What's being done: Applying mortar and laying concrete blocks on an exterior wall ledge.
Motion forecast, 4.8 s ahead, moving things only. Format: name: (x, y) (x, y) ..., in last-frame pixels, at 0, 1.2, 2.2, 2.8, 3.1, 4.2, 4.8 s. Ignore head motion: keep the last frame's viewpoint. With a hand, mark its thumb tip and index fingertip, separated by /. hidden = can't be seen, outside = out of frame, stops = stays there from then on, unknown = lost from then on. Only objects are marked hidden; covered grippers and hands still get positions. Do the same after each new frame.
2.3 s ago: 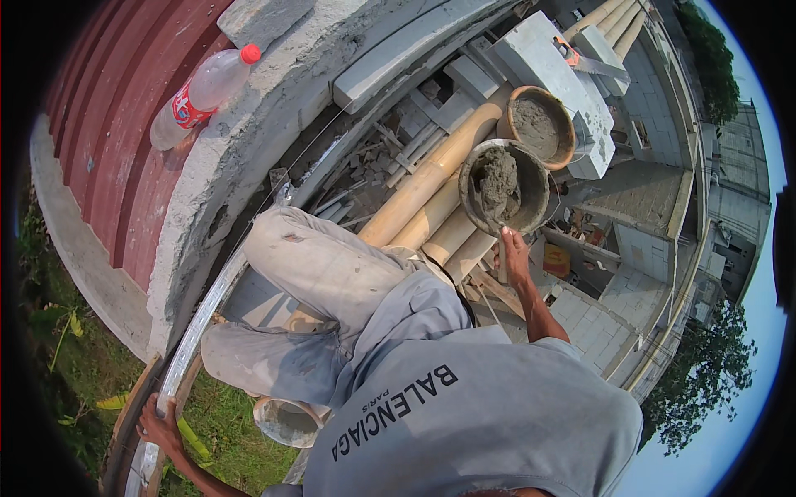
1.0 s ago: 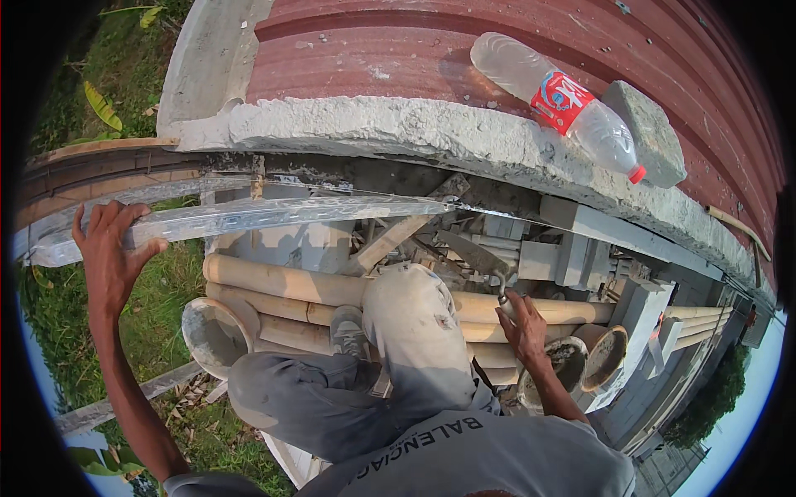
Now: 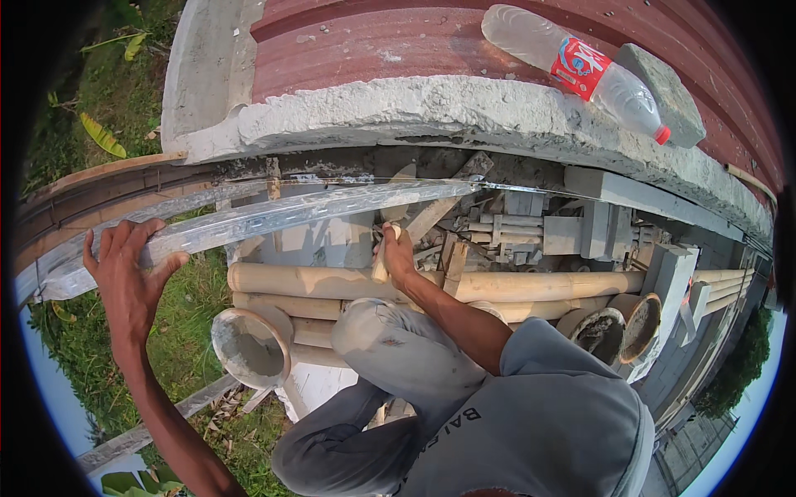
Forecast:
wooden-handled trowel: (396, 214) (348, 185) (586, 357) (576, 344) (587, 355) (387, 240) (376, 175)
left hand: (179, 266)/(149, 233) (184, 271)/(153, 232) (163, 236)/(142, 208) (162, 237)/(141, 207) (160, 238)/(140, 209) (184, 266)/(156, 229) (182, 269)/(153, 230)
right hand: (379, 228)/(377, 236) (341, 227)/(354, 221) (592, 369)/(598, 368) (578, 356)/(576, 359) (585, 370)/(577, 376) (399, 244)/(401, 243) (385, 222)/(395, 207)

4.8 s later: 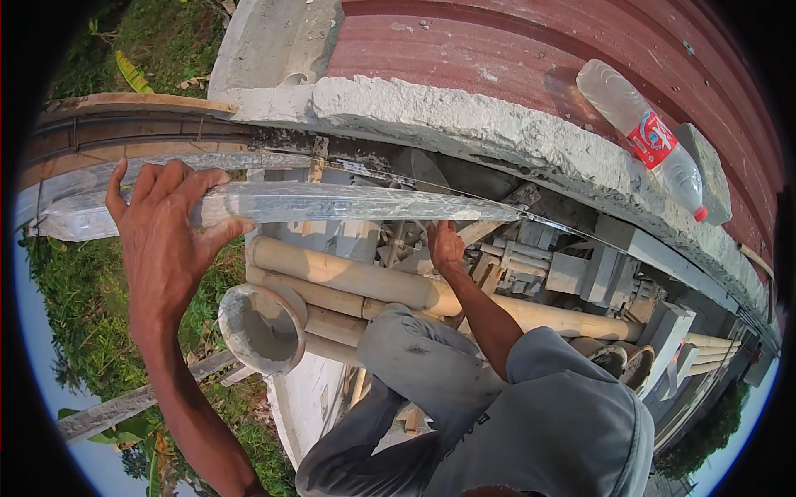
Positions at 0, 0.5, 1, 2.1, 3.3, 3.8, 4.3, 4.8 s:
wooden-handled trowel: (430, 181) (385, 187) (415, 189) (466, 193) (481, 225) (463, 238) (620, 344) (572, 393)
left hand: (239, 232)/(213, 177) (229, 243)/(208, 189) (230, 237)/(213, 185) (235, 233)/(209, 180) (238, 232)/(208, 181) (237, 228)/(208, 180) (208, 204)/(192, 159) (242, 147)/(228, 95)
right hand: (428, 229)/(441, 217) (364, 210)/(363, 209) (409, 231)/(419, 224) (453, 220)/(451, 229) (484, 222)/(467, 225) (474, 243)/(464, 251) (592, 381)/(608, 366) (558, 413)/(561, 405)

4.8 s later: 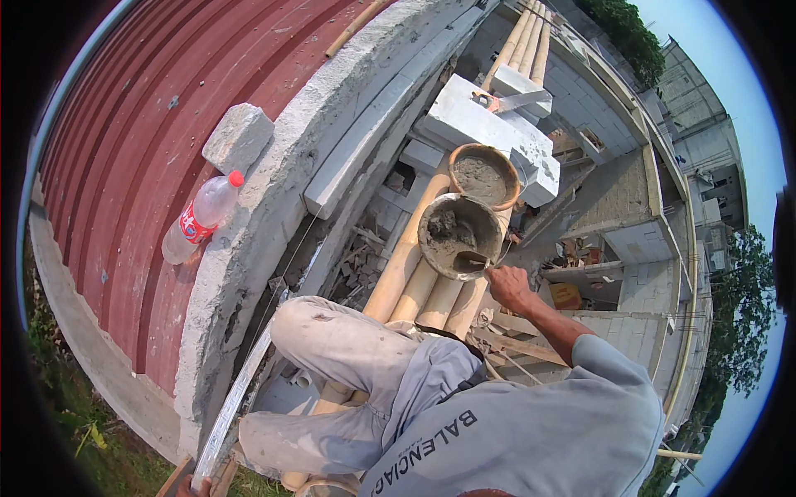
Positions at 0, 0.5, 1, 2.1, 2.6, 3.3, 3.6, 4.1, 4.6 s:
wooden-handled trowel: (473, 262) (454, 253) (236, 73) stops
dark gray mortar bucket: (460, 236) (460, 236) (460, 236) (460, 236) (460, 231) (447, 242) (445, 193) (283, 31) (267, 59)
left hand: (192, 465)/(169, 459) (139, 394)/(114, 371) (122, 390)/(96, 363) (222, 475)/(191, 472) (223, 475)/(198, 472) (225, 473)/(202, 469) (225, 474)/(202, 471) (223, 469)/(202, 470) (226, 482)/(208, 486)
right hand: (492, 279)/(487, 274) (460, 267)/(460, 271) (421, 310)/(422, 305) (505, 250)/(512, 254) (498, 240)/(519, 232) (478, 199)/(471, 209) (497, 60)/(479, 74) outside outside/(272, 1)

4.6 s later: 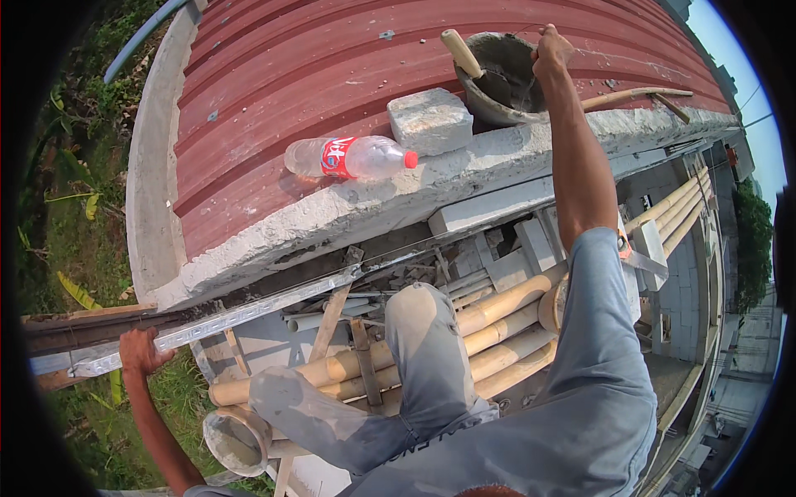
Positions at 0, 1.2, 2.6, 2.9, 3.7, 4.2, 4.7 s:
notched white concrete block: (628, 283) (628, 283) (628, 283) (628, 283) (615, 287) (634, 273) (710, 285)
left hand: (174, 354)/(154, 342) (218, 352)/(205, 315) (493, 464)/(444, 415) (525, 378)/(483, 341) (585, 214)/(558, 213) (609, 215)/(577, 207) (689, 248)/(639, 203)
right hand: (551, 28)/(543, 34) (529, 366)/(532, 345) (576, 429)/(575, 426) (589, 375)/(593, 372) (610, 361)/(592, 364) (629, 356)/(611, 367) (631, 422)/(604, 420)

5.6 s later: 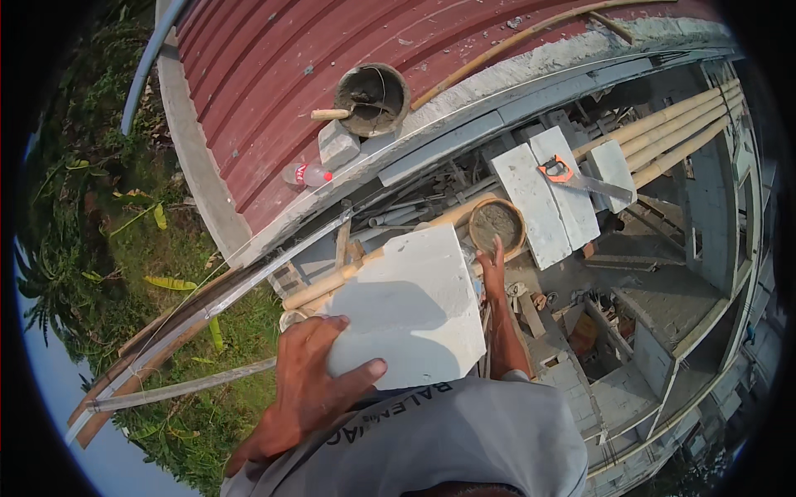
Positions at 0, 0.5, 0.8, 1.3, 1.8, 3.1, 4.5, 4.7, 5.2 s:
notched white concrete block: (404, 311) (275, 304) (279, 323) (356, 297) (356, 254) (309, 228) (317, 227) (326, 224) (381, 228)
left hand: (371, 377)/(376, 352) (270, 362)/(266, 327) (272, 379)/(267, 351) (332, 336)/(307, 302) (304, 292)/(272, 274) (273, 267)/(263, 263) (322, 245)/(317, 231) (324, 243)/(317, 233) (286, 269)/(286, 255)
right hand: (486, 267)/(491, 243) (350, 283)/(333, 231) (350, 297)/(339, 260) (454, 282)/(434, 245) (415, 247)/(397, 219) (345, 214)/(328, 195) (364, 218)/(345, 197) (375, 218)/(356, 197) (420, 252)/(419, 224)

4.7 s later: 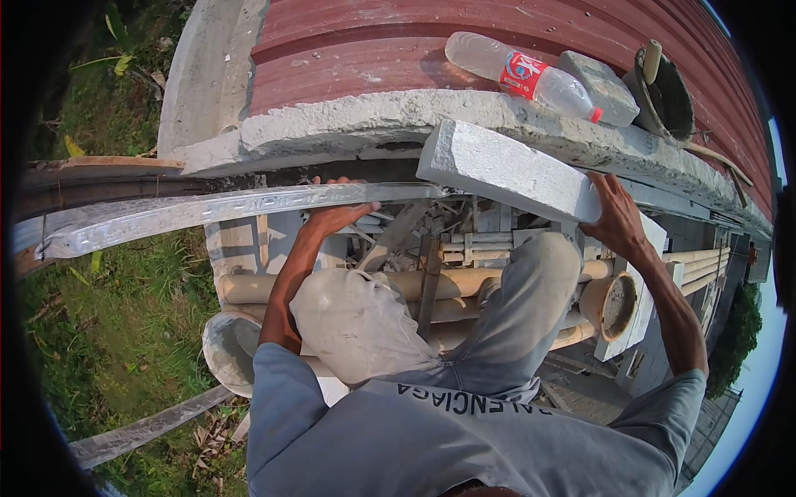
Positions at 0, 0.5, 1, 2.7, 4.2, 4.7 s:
wooden-handled trowel: (650, 68) (650, 68) (650, 68) (701, 64) (369, 172) (376, 166)
notched white concrete block: (529, 181) (580, 250) (560, 324) (574, 291) stops
left hand: (377, 213)/(363, 186) (316, 228)/(332, 189) (267, 223)/(276, 181) (279, 223)/(277, 201) (283, 211)/(257, 185) (277, 215)/(253, 187)
right hand: (586, 229)/(589, 176) (595, 310)/(618, 271) (548, 358)/(572, 349) unknown

